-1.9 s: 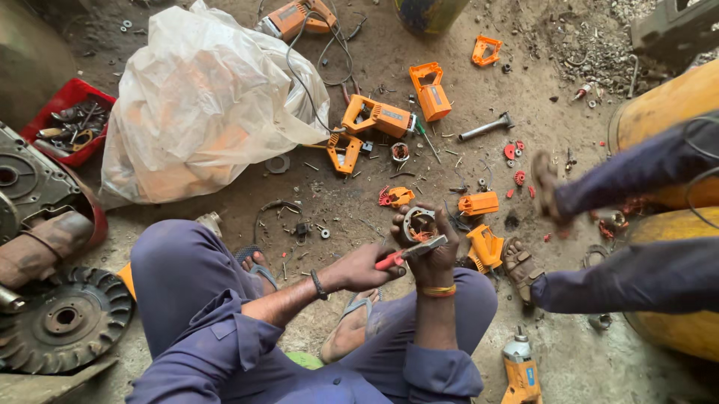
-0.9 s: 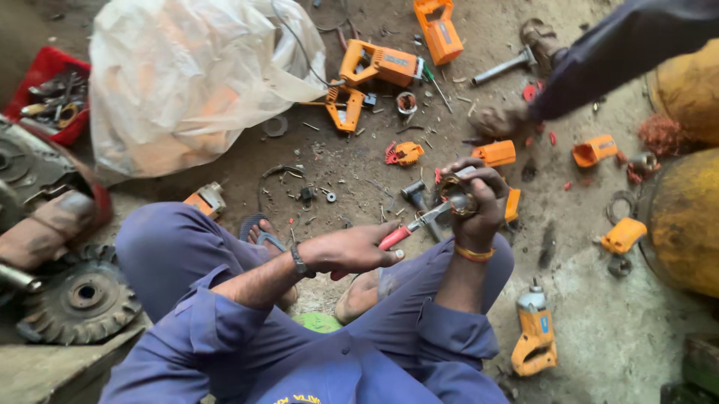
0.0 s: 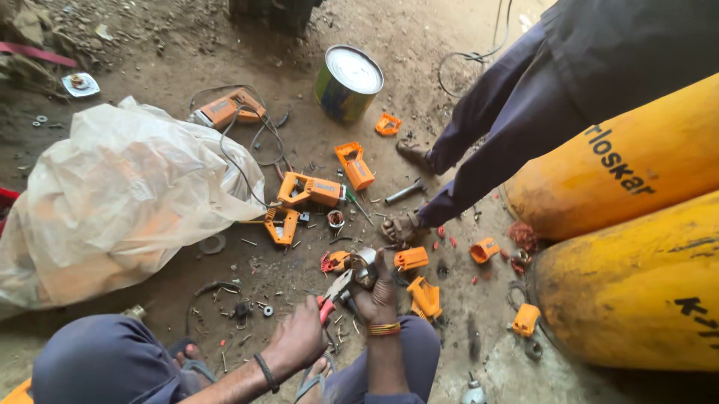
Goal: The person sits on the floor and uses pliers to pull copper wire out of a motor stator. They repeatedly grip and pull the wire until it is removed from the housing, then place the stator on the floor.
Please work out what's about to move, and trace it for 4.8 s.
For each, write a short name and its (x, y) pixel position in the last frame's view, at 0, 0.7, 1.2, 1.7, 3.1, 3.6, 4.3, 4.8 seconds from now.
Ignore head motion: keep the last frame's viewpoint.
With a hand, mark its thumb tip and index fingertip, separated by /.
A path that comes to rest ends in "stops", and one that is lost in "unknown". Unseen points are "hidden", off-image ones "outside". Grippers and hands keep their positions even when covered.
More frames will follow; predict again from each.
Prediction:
red-handled pliers: (329, 301) (334, 320) (339, 323) (332, 329) (341, 363) (335, 329) (323, 313) (320, 317)
metal motor stator with copper windings: (363, 267) (379, 279) (388, 289) (375, 291) (401, 308) (376, 280) (356, 288) (348, 288)
left hand: (325, 322)/(316, 309) (334, 349)/(332, 343) (333, 351)/(339, 333) (330, 348)/(331, 326) (346, 362)/(337, 386) (332, 351)/(328, 343) (319, 333)/(315, 324) (326, 335)/(318, 337)
right hand: (380, 251)/(367, 250) (393, 275)/(374, 263) (397, 275)/(390, 267) (375, 283)/(367, 276) (425, 311)/(408, 302) (390, 261)/(376, 261) (363, 264)/(352, 269) (355, 272)/(343, 273)

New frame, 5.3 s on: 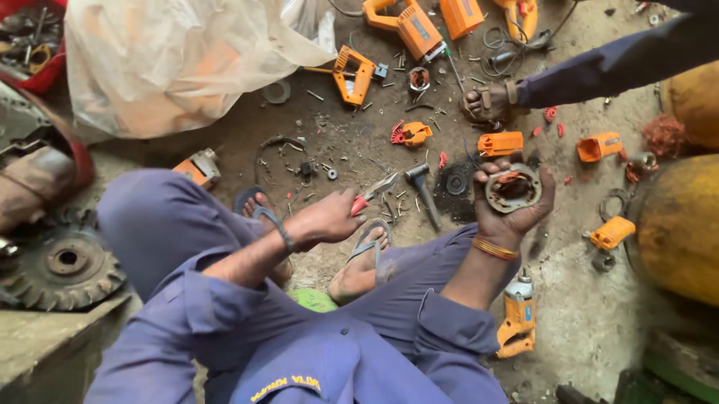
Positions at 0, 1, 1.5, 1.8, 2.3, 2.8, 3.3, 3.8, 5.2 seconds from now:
red-handled pliers: (364, 200) (393, 224) (393, 228) (390, 237) (403, 207) (393, 212) (392, 208) (410, 225) (417, 227)
metal motor stator with copper windings: (512, 187) (459, 184) (462, 187) (473, 204) (447, 180) (448, 186) (463, 182) (471, 184) (460, 191)
left hand: (368, 221)/(358, 207) (404, 230)/(413, 241) (403, 231)/(413, 243) (399, 236)/(412, 254) (399, 224)/(389, 215) (378, 229)/(377, 208) (391, 228)/(392, 208) (421, 238)/(427, 244) (409, 259)/(388, 268)
right hand: (549, 174)/(522, 161) (480, 181)/(470, 162) (488, 184)/(470, 166) (481, 208)/(467, 191) (475, 162)/(461, 157) (465, 157)/(451, 159) (494, 160)/(477, 156) (501, 177)/(487, 166) (498, 160)/(473, 164)

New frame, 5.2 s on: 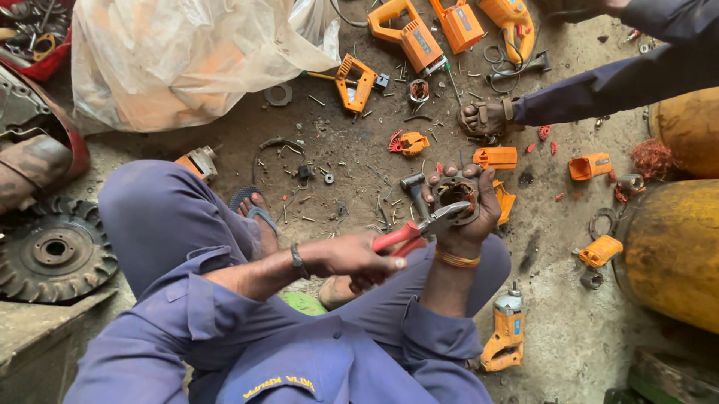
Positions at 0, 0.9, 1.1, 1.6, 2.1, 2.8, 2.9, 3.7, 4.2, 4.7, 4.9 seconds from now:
red-handled pliers: (411, 233) (399, 208) (398, 211) (384, 167) (387, 173) (415, 216) (418, 226) (395, 214) (387, 208) (406, 217) (399, 234)
metal motor stator with copper windings: (455, 200) (463, 195) (460, 182) (423, 129) (440, 133) (470, 179) (474, 184) (446, 184) (439, 178) (476, 176) (475, 173)
left hand: (402, 266)/(380, 273) (377, 244)/(362, 221) (379, 242)/(364, 234) (383, 206)/(364, 211) (368, 207)/(360, 198) (374, 246)/(375, 234) (382, 264)/(381, 256) (373, 255)/(369, 246) (373, 247)/(358, 242) (374, 256)/(373, 245) (388, 269)/(391, 257)
right hand: (493, 172)/(469, 174) (476, 167)/(458, 174) (470, 157)/(455, 162) (366, 327)/(358, 293) (491, 130)/(463, 124) (497, 165)/(479, 154) (504, 170)/(482, 156) (465, 171)/(458, 160) (454, 168)/(454, 156) (498, 159)/(486, 151) (504, 161)/(484, 150)

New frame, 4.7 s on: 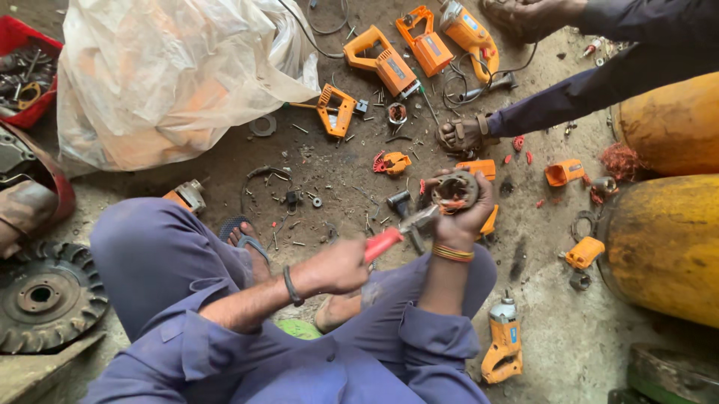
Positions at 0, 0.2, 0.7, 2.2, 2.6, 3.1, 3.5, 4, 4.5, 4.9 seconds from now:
red-handled pliers: (394, 235) (389, 251) (396, 243) (395, 235) (396, 254) (370, 222) (391, 247) (388, 240) (387, 242) (391, 234)
metal motor stator with copper windings: (456, 191) (455, 188) (449, 186) (458, 214) (460, 207) (405, 191) (453, 204) (450, 204) (451, 197) (444, 200)
left hand: (367, 275)/(365, 264) (381, 287)/(383, 275) (388, 279)/(387, 278) (365, 251)/(374, 216) (386, 296)/(398, 275) (363, 257)/(354, 219) (375, 287)/(387, 261) (375, 282)/(381, 259) (383, 273)/(385, 261) (392, 254)/(403, 261)
right hand: (475, 173)/(463, 167) (481, 175)/(462, 166) (479, 179)/(461, 159) (498, 193)/(432, 189) (486, 207)/(464, 184) (396, 183)/(407, 174) (482, 183)/(442, 172) (471, 189)/(454, 182) (477, 178)/(459, 171) (471, 189)/(455, 177)

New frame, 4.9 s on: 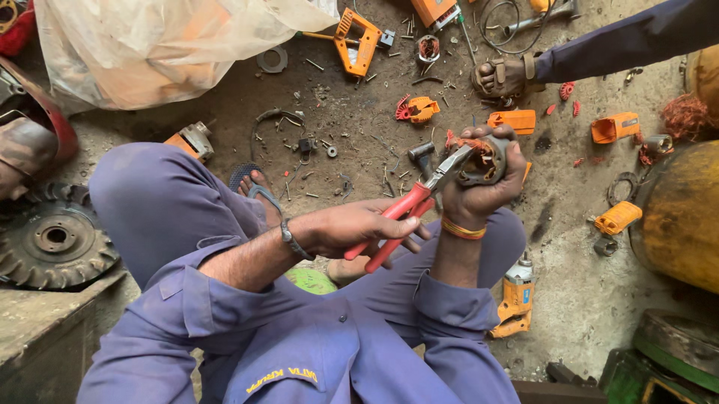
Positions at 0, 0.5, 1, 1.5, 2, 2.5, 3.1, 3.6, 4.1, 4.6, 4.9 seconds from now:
red-handled pliers: (416, 199) (413, 195) (426, 219) (426, 209) (430, 207) (427, 200) (403, 193) (424, 214) (428, 215) (425, 214) (424, 208)
metal motor stator with copper windings: (481, 159) (469, 160) (494, 167) (500, 164) (493, 160) (489, 164) (468, 163) (491, 164) (486, 166) (490, 164) (482, 164)
left hand: (416, 223)/(427, 229) (397, 221)/(394, 208) (412, 250)/(414, 243) (422, 238)/(431, 241) (429, 229)/(441, 235) (426, 226)/(423, 230) (391, 225)/(391, 198) (420, 244)/(426, 243) (423, 238)/(437, 251) (423, 234)/(439, 248) (420, 226)/(438, 225)
right hand: (517, 147)/(498, 133) (502, 140)/(482, 132) (523, 145)/(507, 142) (547, 154)/(527, 139) (535, 150)/(513, 135) (532, 155)/(515, 142) (493, 130)/(472, 133) (535, 150)/(511, 139) (527, 157)/(506, 143) (530, 158)/(510, 140) (524, 154)/(503, 141)

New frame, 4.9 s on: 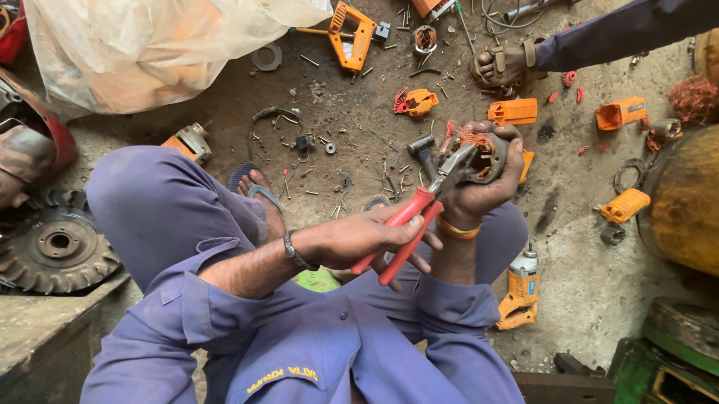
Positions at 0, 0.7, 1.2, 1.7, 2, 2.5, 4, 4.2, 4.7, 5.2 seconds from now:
red-handled pliers: (421, 204) (408, 185) (405, 174) (424, 225) (401, 180) (428, 231) (413, 200) (421, 199) (423, 206) (399, 171)
metal motor stator with copper windings: (481, 157) (466, 152) (474, 152) (484, 163) (472, 153) (487, 173) (488, 152) (480, 152) (481, 154) (468, 143)
left hand: (417, 223)/(437, 221) (390, 213)/(391, 195) (388, 200)/(385, 168) (406, 267)/(414, 245) (386, 222)/(389, 181) (408, 262)/(431, 236) (398, 240)/(409, 216) (409, 242)/(422, 181) (413, 246)/(424, 177) (388, 217)/(388, 168)
right hand: (523, 146)/(501, 132) (504, 130)/(482, 124) (539, 134)/(460, 116) (515, 162)/(506, 150) (474, 141)/(469, 132) (508, 167)/(510, 154) (521, 131)/(512, 110) (513, 134)/(502, 115) (513, 138)/(502, 119) (473, 130)/(468, 121)

